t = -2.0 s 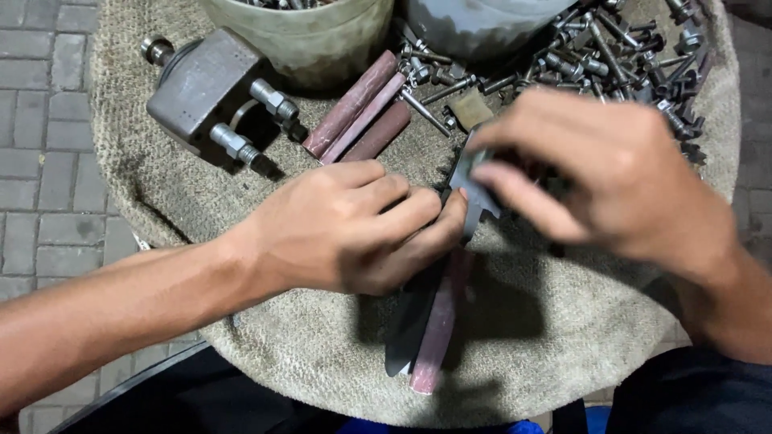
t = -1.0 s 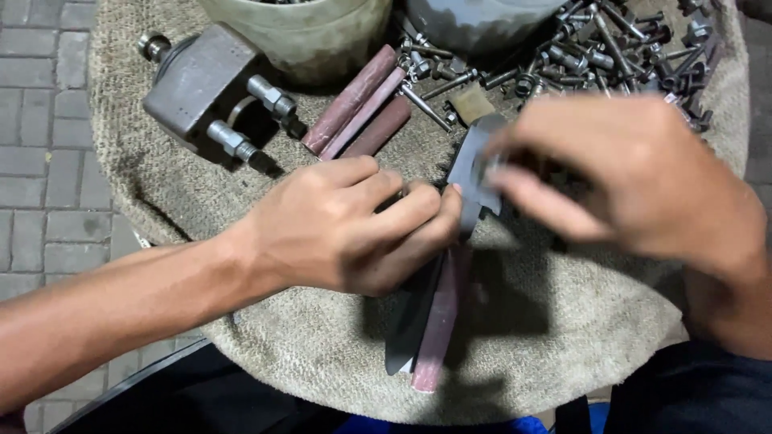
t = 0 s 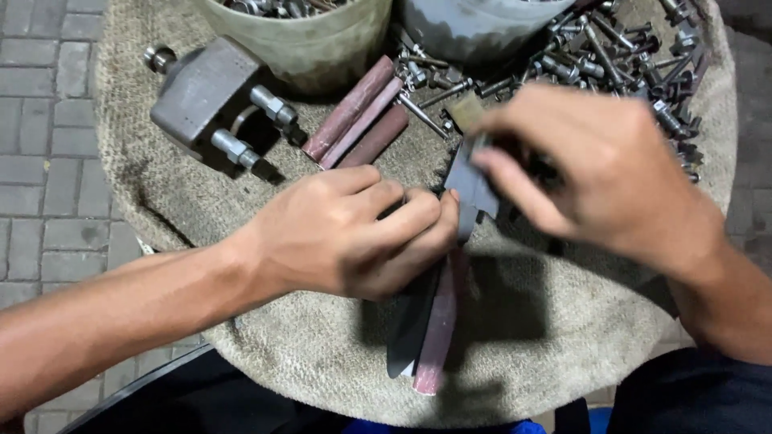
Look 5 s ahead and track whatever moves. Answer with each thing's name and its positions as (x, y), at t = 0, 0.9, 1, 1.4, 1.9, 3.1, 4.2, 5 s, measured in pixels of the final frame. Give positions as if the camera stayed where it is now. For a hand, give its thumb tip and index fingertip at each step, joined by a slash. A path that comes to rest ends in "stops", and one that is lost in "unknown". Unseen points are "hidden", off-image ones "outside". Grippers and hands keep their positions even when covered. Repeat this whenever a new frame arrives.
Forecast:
small cylindrical metal part: (479, 147) (463, 178) (483, 137) (478, 184) (482, 195) (495, 149) (484, 192) (478, 189)
gray sandpaper piece: (468, 181) (464, 191) (476, 179) (468, 167) (470, 168) (476, 179) (471, 170) (471, 163)
right hand: (475, 150)/(468, 128) (467, 178)/(461, 164) (480, 134)/(481, 116) (476, 191)/(478, 171) (487, 199)/(490, 196) (496, 157)/(505, 137) (483, 197)/(486, 181) (482, 200)/(481, 182)

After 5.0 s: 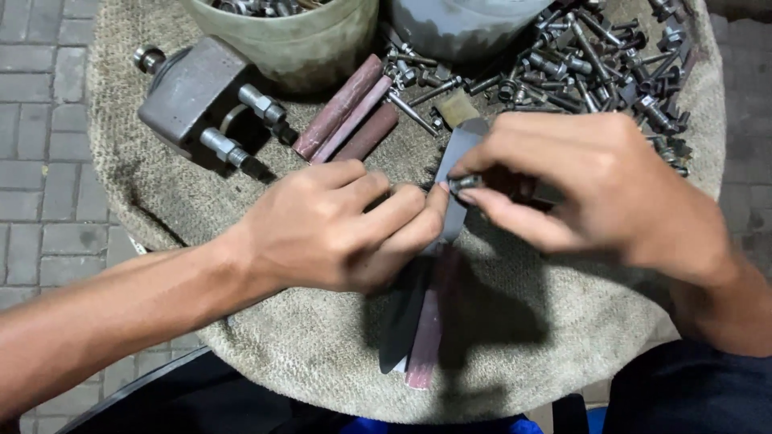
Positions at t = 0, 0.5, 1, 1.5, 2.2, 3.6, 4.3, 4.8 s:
small cylindrical metal part: (464, 183) (462, 176) (458, 165) (455, 169) (466, 174) (481, 157) (476, 155) (485, 154)
right hand: (469, 194)/(468, 176) (454, 195)/(452, 163) (452, 178)/(458, 152) (454, 180)/(453, 153) (469, 182)/(468, 164) (477, 165)/(483, 150) (477, 163)/(477, 147) (482, 162)/(484, 149)

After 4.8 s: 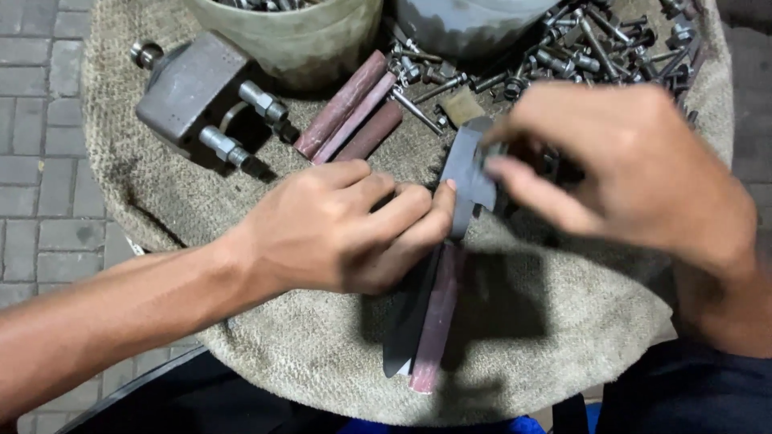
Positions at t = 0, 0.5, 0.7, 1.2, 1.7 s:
small cylindrical metal part: (492, 156) (488, 170) (497, 157) (487, 184) (484, 179)
gray sandpaper piece: (468, 168) (463, 158) (464, 159) (469, 154) (466, 150)
left hand: (431, 214)/(446, 193) (431, 199)/(435, 194) (427, 184)/(424, 191) (402, 195)/(450, 176) (395, 185)/(443, 168)
right hand: (489, 164)/(491, 151) (489, 182)/(490, 165) (497, 168)/(508, 144) (491, 196)/(497, 177) (487, 190)/(491, 181)

